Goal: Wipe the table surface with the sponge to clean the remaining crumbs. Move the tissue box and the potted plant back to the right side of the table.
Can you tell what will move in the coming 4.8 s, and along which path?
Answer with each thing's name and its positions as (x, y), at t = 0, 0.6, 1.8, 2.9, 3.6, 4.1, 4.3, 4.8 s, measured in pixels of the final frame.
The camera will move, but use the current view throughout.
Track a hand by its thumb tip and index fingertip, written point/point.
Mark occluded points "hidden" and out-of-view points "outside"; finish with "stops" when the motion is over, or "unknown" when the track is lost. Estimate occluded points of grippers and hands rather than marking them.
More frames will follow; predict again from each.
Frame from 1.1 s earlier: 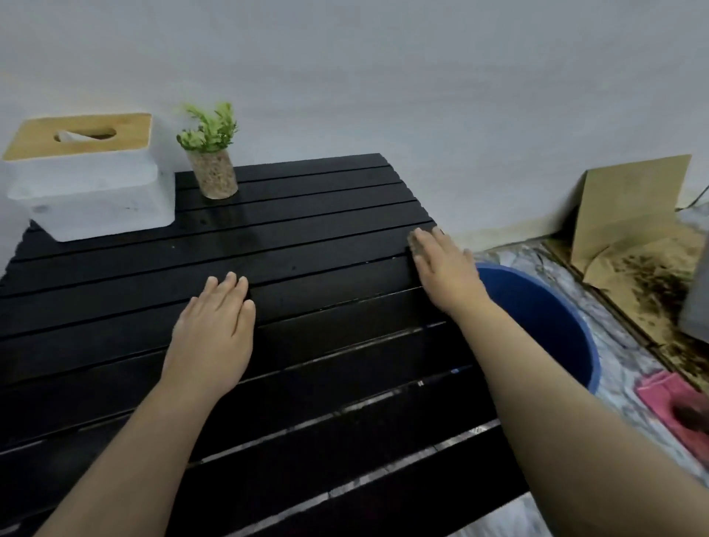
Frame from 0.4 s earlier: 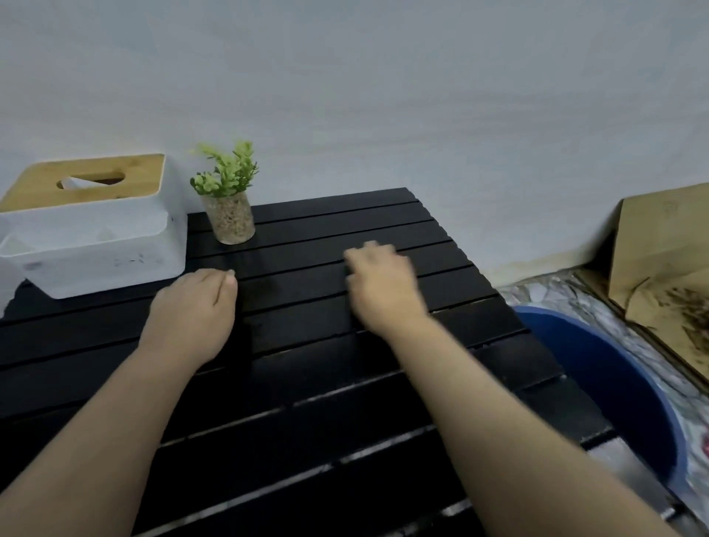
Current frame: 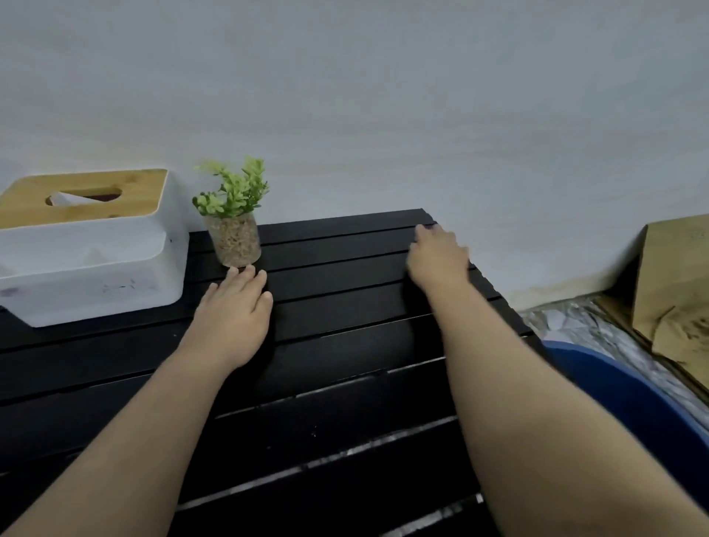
small potted plant: (233, 216) (233, 216) (233, 216) (233, 216) (326, 200) (409, 192) stops
white tissue box with wooden lid: (89, 246) (89, 246) (89, 246) (89, 246) (89, 246) (89, 246) (89, 246) (163, 229)
left hand: (266, 290)/(262, 265) (267, 291)/(262, 263) outside (116, 212)/(111, 172) (136, 227)/(134, 197) (144, 224)/(137, 191) (46, 201)/(27, 170) (78, 185)/(89, 171)
right hand: (420, 243)/(422, 234) (407, 232)/(406, 219) outside (259, 284)/(275, 249) (291, 219)/(320, 205) (380, 209)/(414, 206) (286, 194)/(320, 190) (200, 174)/(201, 180)

